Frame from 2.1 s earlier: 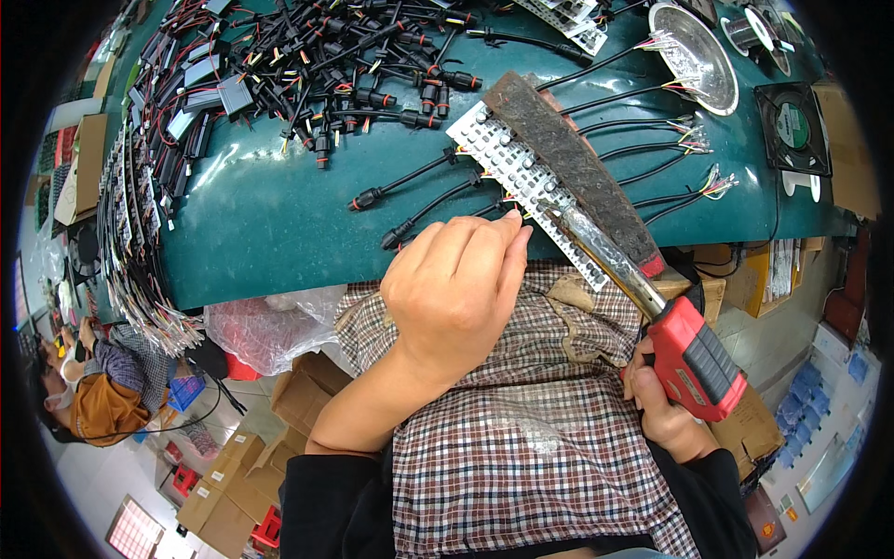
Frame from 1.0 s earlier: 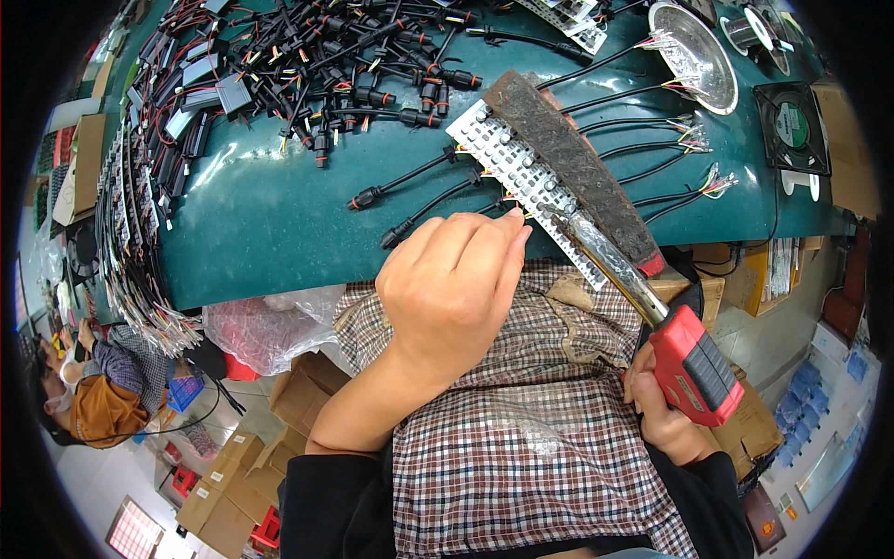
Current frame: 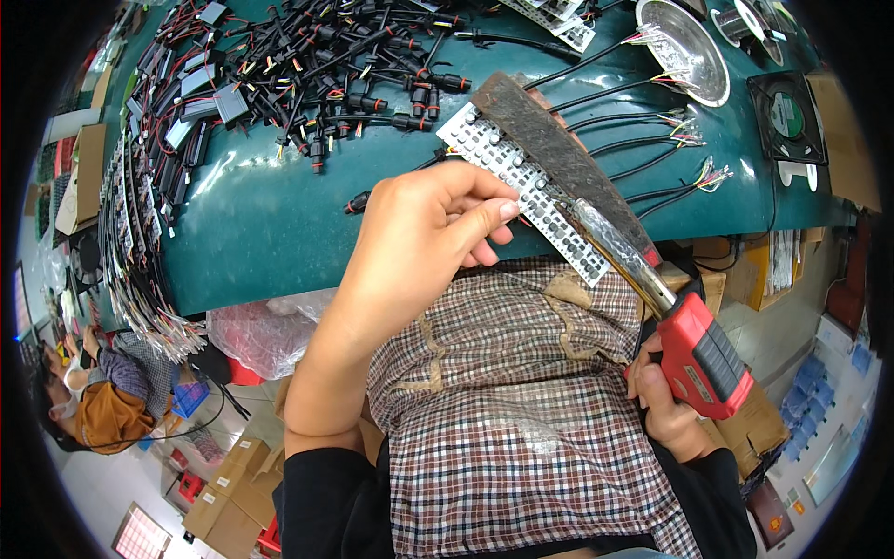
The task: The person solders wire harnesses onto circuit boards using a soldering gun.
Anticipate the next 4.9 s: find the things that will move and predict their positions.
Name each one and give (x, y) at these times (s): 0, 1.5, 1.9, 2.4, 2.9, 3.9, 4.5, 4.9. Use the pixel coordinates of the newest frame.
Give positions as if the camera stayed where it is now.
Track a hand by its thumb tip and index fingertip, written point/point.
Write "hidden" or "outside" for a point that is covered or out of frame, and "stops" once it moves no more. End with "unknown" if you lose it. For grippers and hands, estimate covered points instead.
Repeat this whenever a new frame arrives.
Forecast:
red soldering gun: (689, 335) (667, 342) (667, 342) (676, 346) (684, 346) (668, 346) stops
left hand: (511, 206)/(509, 201) (513, 230)/(510, 208) (514, 230)/(511, 209) (514, 231)/(511, 209) (504, 231)/(507, 203) (491, 233)/(502, 220) (497, 228)/(505, 222) (501, 225)/(503, 227)
right hand: (641, 371)/(646, 340) (617, 384)/(621, 356) (620, 385)/(622, 358) (623, 387)/(624, 358) (639, 378)/(642, 364) (620, 388)/(624, 361) (616, 383)/(620, 357) (616, 382)/(621, 360)

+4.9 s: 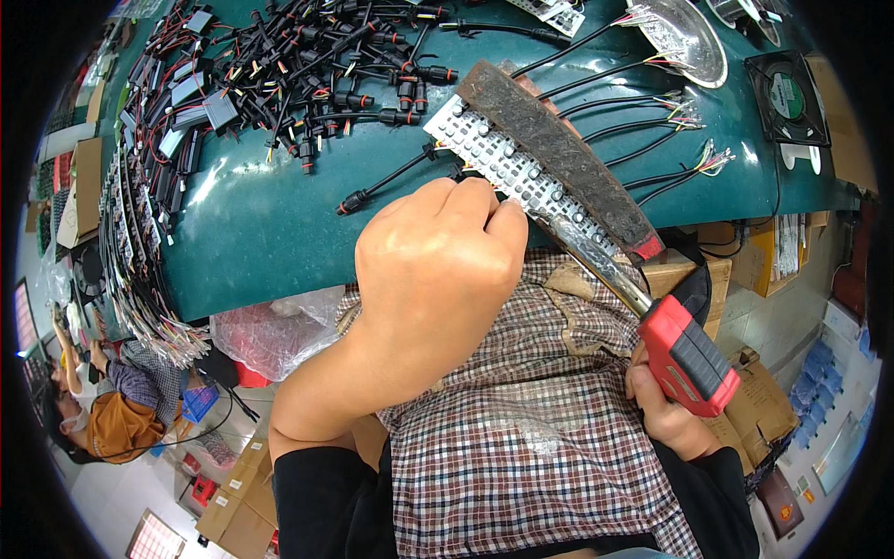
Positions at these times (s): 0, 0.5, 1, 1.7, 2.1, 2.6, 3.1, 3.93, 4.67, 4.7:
red soldering gun: (670, 335) (697, 340) (708, 331) (712, 323) (713, 316) (712, 312) (707, 317) (695, 262) (697, 273) (697, 274)
black connector cable: hidden hidden hidden hidden hidden (367, 118) (339, 179) (533, 319) (543, 328) (542, 328)
left hand: (496, 217)/(498, 219) (496, 218)/(496, 223) (497, 220)/(504, 218) (494, 233)/(491, 225) (397, 156)/(389, 145) (351, 119)/(337, 125) (308, 142)/(282, 146) (556, 317)/(560, 283) (568, 333)/(565, 309) (568, 335)/(565, 309)
right hand: (622, 375)/(626, 351) (646, 373)/(654, 369) (652, 365)/(659, 355) (657, 356)/(661, 348) (663, 347)/(660, 335) (662, 346)/(660, 332) (654, 350)/(652, 351) (597, 309)/(626, 272) (591, 319)/(621, 274) (592, 322)/(623, 277)

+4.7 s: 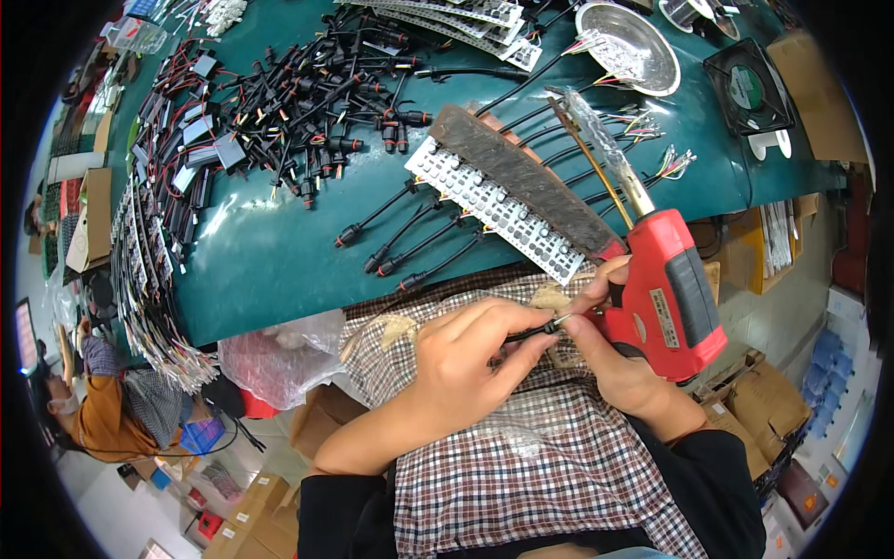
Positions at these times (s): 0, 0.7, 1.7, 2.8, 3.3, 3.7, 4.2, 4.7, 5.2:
red soldering gun: (661, 268) (661, 257) (680, 295) (651, 333) (665, 337) (665, 338) (667, 344) (660, 341) (657, 342)
black connector cable: (520, 335) (505, 328) (477, 291) (481, 277) (482, 276) (482, 267) hidden hidden hidden
left hand: (546, 341)/(539, 315) (543, 320)/(529, 301) (501, 275)/(488, 264) (493, 257)/(484, 257) (494, 257)/(486, 256) (493, 257)/(485, 247) (493, 258)/(491, 241) stops
right hand: (566, 326)/(588, 281) (567, 315)/(594, 266) (602, 341)/(613, 297) (611, 373)/(611, 349) (618, 380)/(620, 349) (619, 380)/(619, 351) (621, 385)/(623, 359) stops

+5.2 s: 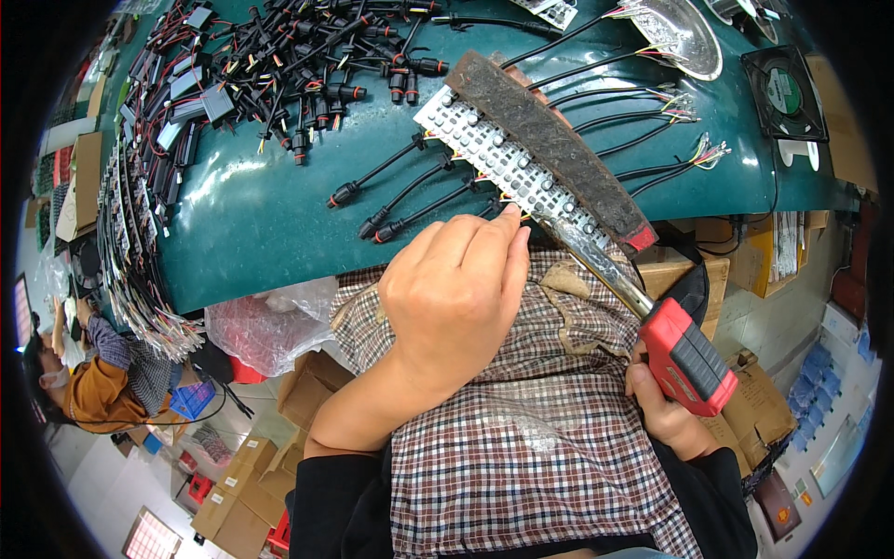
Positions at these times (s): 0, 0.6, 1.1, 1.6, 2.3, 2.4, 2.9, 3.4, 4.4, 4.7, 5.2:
red soldering gun: (669, 337) (679, 344) (696, 343) (680, 345) (675, 340) (674, 340) (684, 345) (688, 346) (695, 345) (687, 348) (669, 342)
black connector cable: hidden hidden (477, 251) (478, 251) hidden hidden hidden (499, 242) hidden hidden hidden
right hand: (623, 376)/(628, 351) (627, 382)/(634, 354) (648, 375)/(651, 337) (632, 377)/(638, 355) (627, 378)/(632, 353) (628, 376)/(633, 350) (629, 385)/(632, 362) (634, 380)/(638, 351) (637, 376)/(641, 347) (634, 380)/(639, 355) (624, 378)/(627, 355)

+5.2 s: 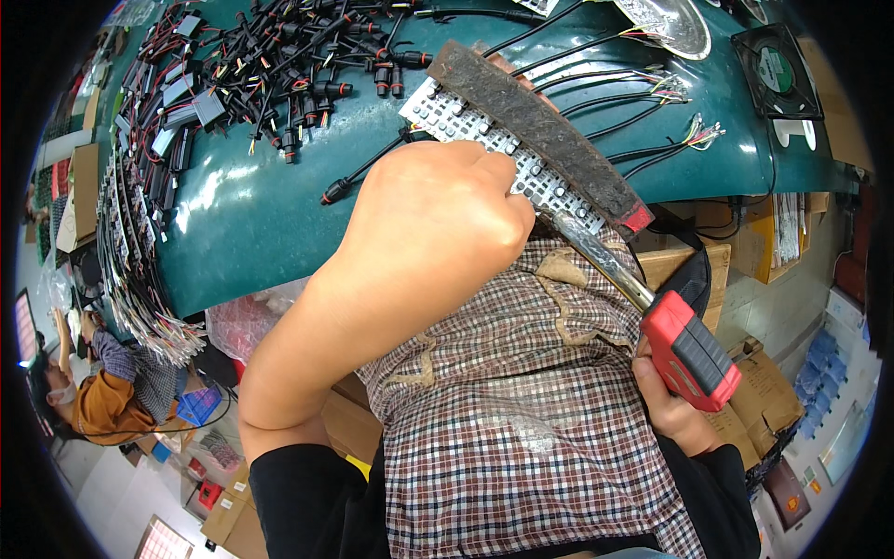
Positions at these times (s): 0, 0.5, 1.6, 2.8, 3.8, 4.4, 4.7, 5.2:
red soldering gun: (672, 330) (675, 333) (743, 321) (590, 158) (666, 162) (828, 269) (823, 253) (697, 230)
black connector cable: hidden hidden hidden hidden hidden (109, 114) (468, 223) (518, 290)
left hand: (493, 217)/(502, 206) (492, 222)/(503, 208) (492, 230)/(495, 221) (521, 242)/(484, 190) (313, 129)/(270, 133) (112, 127)/(107, 120) (502, 216)/(497, 186) (560, 286)/(550, 260)
right hand: (627, 368)/(629, 344) (627, 369)/(631, 347) (684, 344)/(693, 320) (583, 190)/(626, 133) (614, 183)/(667, 147) (740, 252)/(796, 224) (718, 284)/(772, 235) (583, 279)/(608, 233)

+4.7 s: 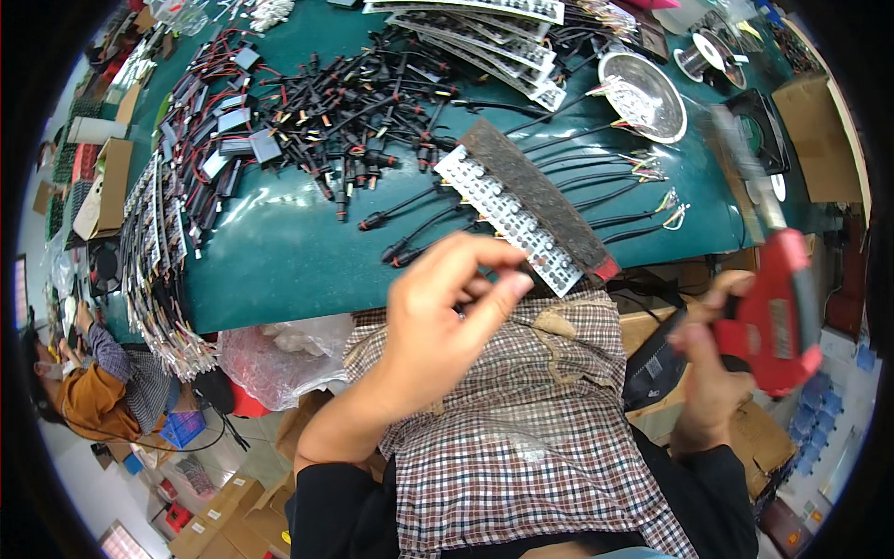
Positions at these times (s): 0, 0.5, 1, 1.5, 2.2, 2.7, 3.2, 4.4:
red soldering gun: (775, 291) (665, 287) (674, 287) (669, 298) (680, 296) (688, 334) (662, 382) (665, 370)
black connector cable: (489, 278) (521, 335) (513, 352) (513, 347) (530, 354) (500, 301) (506, 290) hidden
left hand: (515, 274)/(513, 252) (554, 334)/(548, 312) (555, 354)/(549, 329) (551, 334)/(541, 318) (552, 345)/(550, 331) (523, 289)/(513, 281) (523, 284)/(514, 279) unknown
right hand: (685, 329)/(729, 284) (573, 327)/(594, 291) (578, 336)/(611, 281) (570, 333)/(593, 299) (571, 335)/(587, 305) (608, 367)/(632, 323) (615, 405)/(625, 377) (616, 399)/(622, 376)

